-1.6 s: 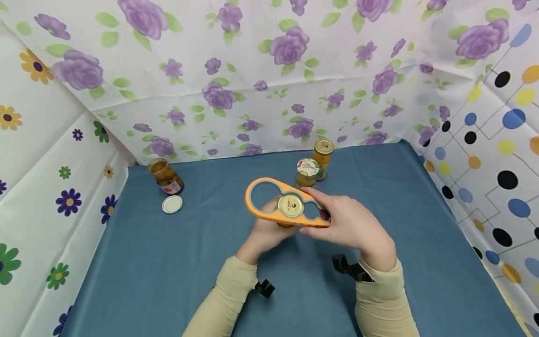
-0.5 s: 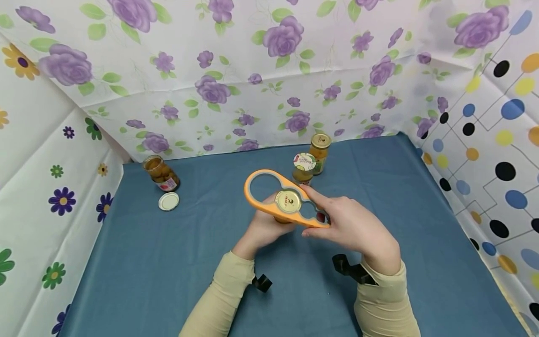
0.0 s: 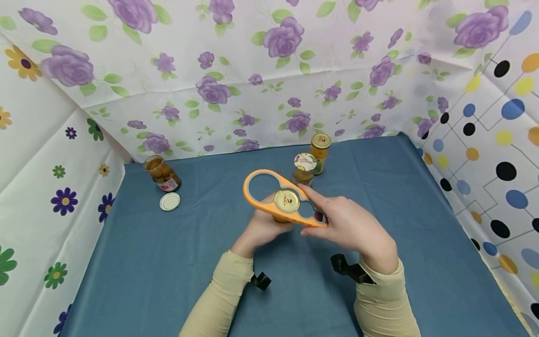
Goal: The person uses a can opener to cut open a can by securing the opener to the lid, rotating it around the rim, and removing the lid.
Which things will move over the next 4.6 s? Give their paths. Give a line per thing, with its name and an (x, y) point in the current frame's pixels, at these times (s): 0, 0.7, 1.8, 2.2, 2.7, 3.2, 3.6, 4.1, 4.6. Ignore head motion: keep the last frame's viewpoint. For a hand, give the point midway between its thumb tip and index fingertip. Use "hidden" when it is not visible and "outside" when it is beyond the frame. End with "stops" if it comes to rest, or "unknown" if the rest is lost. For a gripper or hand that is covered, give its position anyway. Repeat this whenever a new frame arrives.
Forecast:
orange jar opener: (284, 200) (267, 188) (276, 209) (278, 212) (279, 214) stops
gold jar lid: (286, 200) (270, 189) (281, 207) (284, 210) (285, 213) (286, 212) stops
glass jar of yellow food: (283, 214) (270, 205) hidden hidden hidden hidden hidden (275, 218) (274, 215)
left hand: (292, 208) (278, 200) (291, 213) (293, 217) (294, 221) (293, 223) (294, 223) (292, 222) (291, 219)
right hand: (293, 209) (286, 191) (297, 196) (303, 199) (304, 200) (303, 200) (305, 200) stops

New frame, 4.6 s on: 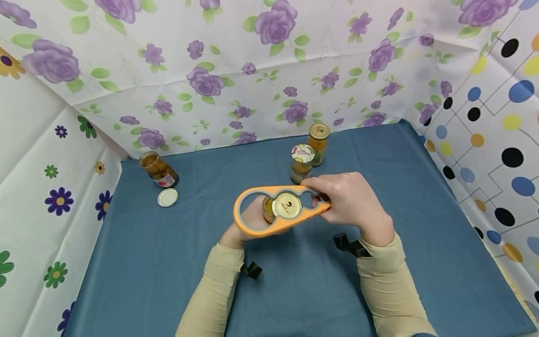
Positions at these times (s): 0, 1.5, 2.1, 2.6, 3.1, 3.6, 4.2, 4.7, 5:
glass jar of yellow food: (271, 210) (226, 181) (219, 180) (214, 179) (202, 178) (194, 169) (189, 160) stops
left hand: (289, 213) (242, 183) (234, 181) (228, 179) (214, 176) (204, 165) (199, 158) (197, 159) (196, 161)

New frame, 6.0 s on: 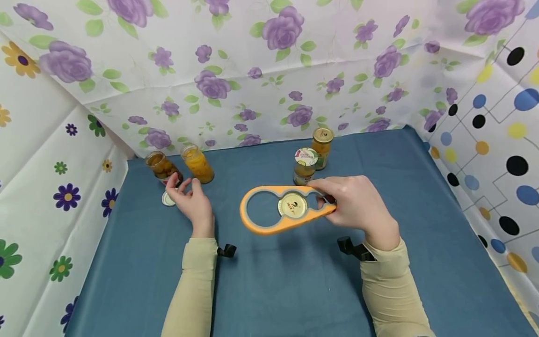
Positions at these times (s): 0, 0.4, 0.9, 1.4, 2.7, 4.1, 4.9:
gold jar lid: (293, 205) (299, 201) (300, 201) (296, 204) (293, 212) (293, 214) (286, 215)
left hand: (186, 175) (221, 171) (262, 184) (285, 197) (288, 206) (287, 212) (283, 210)

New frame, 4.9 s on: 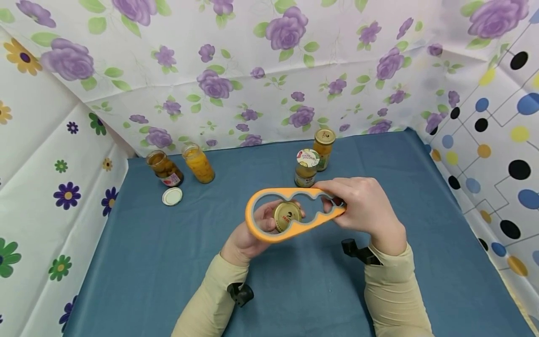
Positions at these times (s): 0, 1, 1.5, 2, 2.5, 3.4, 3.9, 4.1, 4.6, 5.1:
orange jar opener: (293, 212) (295, 207) (295, 207) (296, 208) (297, 207) (297, 207) (296, 198) (307, 170) (324, 155) (321, 154)
gold jar lid: (288, 216) (269, 203) (222, 184) (207, 194) stops
left hand: (285, 211) (266, 197) (222, 185) (208, 189) (206, 189) (204, 188) (195, 181) (192, 179) (273, 165) (309, 166)
right hand: (317, 193) (317, 190) (318, 191) (318, 191) (320, 191) (319, 191) (318, 187) (327, 171) (342, 160) (337, 159)

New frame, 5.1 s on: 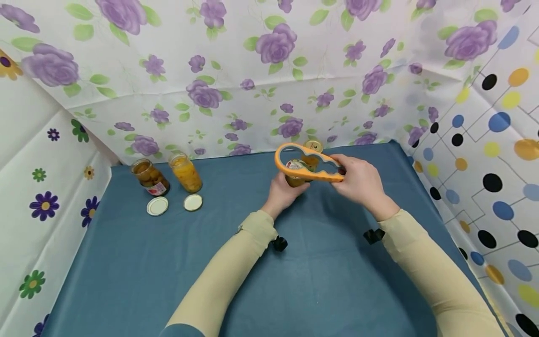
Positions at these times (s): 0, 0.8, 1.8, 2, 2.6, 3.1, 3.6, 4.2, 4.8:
orange jar opener: (309, 164) (292, 175) (261, 208) (261, 208) (251, 204) (251, 203) (250, 205) (260, 213) (256, 208)
white patterned jar lid: (296, 168) (277, 177) (263, 209) (263, 209) (256, 207) (254, 204) (253, 206) (262, 212) (258, 206)
short glass jar of olive-green food: (295, 182) (278, 192) hidden hidden hidden hidden hidden hidden hidden
left hand: (297, 175) (284, 182) (271, 215) (272, 212) (265, 208) (261, 209) (257, 207) (268, 214) (266, 210)
right hand: (325, 168) (309, 178) (280, 209) (275, 212) (274, 201) (271, 201) (266, 200) (272, 207) (268, 217)

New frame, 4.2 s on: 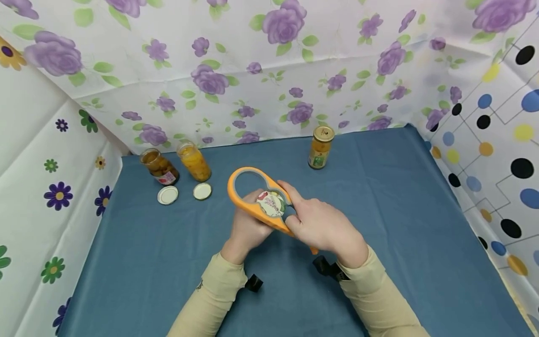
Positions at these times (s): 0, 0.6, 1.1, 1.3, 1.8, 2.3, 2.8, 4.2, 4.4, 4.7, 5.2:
orange jar opener: (269, 203) (264, 199) (268, 200) (257, 191) (247, 184) (244, 185) (249, 190) (266, 205) (265, 204) (266, 198) (276, 192)
white patterned jar lid: (271, 203) (267, 198) (270, 200) (261, 192) (251, 185) (248, 184) (254, 189) (271, 201) (270, 200) (271, 195) (281, 189)
short glass jar of olive-green food: hidden hidden hidden hidden hidden hidden hidden (261, 214) (260, 212) (262, 209) (260, 197)
left hand: (277, 205) (275, 201) (276, 204) (270, 196) (261, 187) (257, 188) (263, 200) (278, 206) (278, 204) (281, 207) (269, 195)
right hand: (281, 198) (277, 208) (285, 210) (283, 195) (266, 183) (260, 183) (264, 186) (275, 190) (275, 188) (276, 184) (286, 181)

